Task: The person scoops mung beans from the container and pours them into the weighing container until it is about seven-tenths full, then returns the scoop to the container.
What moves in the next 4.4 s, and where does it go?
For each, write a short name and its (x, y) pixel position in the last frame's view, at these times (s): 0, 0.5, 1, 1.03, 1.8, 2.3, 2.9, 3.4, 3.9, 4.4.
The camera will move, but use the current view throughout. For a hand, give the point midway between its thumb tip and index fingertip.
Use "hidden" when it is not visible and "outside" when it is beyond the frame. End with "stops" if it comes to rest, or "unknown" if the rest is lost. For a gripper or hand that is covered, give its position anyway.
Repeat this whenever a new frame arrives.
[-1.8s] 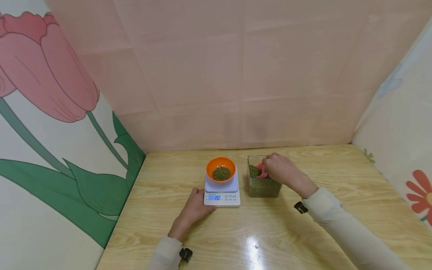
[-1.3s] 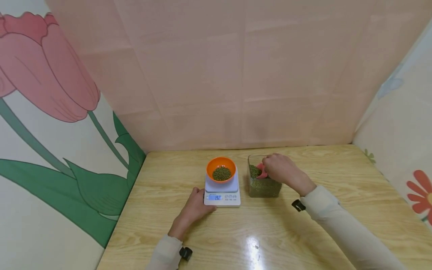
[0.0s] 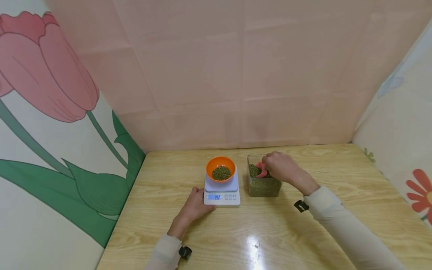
right hand: (274, 167) (274, 166) (275, 167) (275, 167) (274, 165) (276, 165) (277, 166) (279, 165) (281, 165) (283, 162)

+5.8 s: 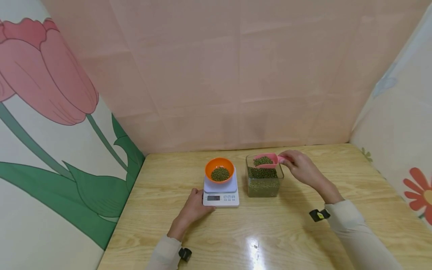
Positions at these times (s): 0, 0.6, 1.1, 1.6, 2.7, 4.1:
pink plastic scoop: (267, 160) (265, 158) (260, 157) (254, 157) (243, 157) (237, 160)
right hand: (287, 160) (284, 158) (279, 156) (272, 156) (261, 156) (255, 159)

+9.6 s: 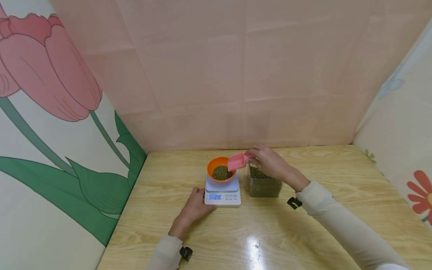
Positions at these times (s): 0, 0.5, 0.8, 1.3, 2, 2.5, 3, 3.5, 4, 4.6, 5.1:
pink plastic scoop: (238, 161) (237, 161) (238, 160) (242, 157) (252, 157) (260, 158) (266, 158) (272, 159) (275, 158) (274, 162) (271, 164)
right hand: (254, 159) (255, 159) (257, 159) (261, 157) (271, 157) (279, 158) (286, 158) (293, 159) (295, 158) (293, 161) (288, 162)

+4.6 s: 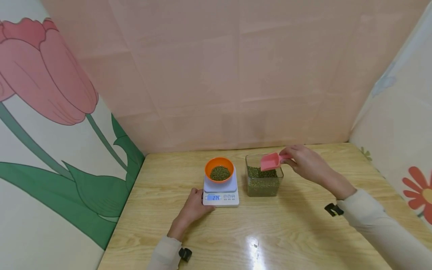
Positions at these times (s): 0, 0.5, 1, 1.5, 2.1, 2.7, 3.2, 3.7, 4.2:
pink plastic scoop: (271, 161) (268, 164) (267, 166) (267, 166) (266, 167) (264, 168) (263, 168) stops
right hand: (290, 160) (285, 161) (282, 162) (281, 164) (279, 165) (277, 166) (275, 166) stops

